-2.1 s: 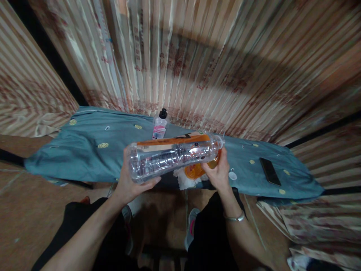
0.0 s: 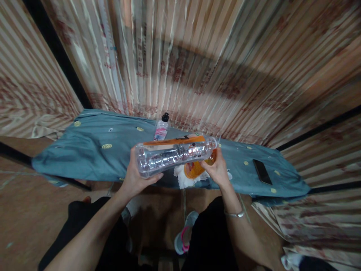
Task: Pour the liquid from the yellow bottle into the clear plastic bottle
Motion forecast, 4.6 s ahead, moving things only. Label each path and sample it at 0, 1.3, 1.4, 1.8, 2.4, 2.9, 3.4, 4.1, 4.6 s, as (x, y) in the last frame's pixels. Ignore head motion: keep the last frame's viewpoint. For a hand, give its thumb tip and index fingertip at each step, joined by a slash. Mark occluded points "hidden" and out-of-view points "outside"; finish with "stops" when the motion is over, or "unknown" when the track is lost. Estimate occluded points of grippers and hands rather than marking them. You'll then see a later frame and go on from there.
right hand: (197, 159)/(207, 146) (200, 152)/(206, 145) (200, 153)/(205, 146) (200, 152)/(206, 146) (197, 154)/(205, 145) stops

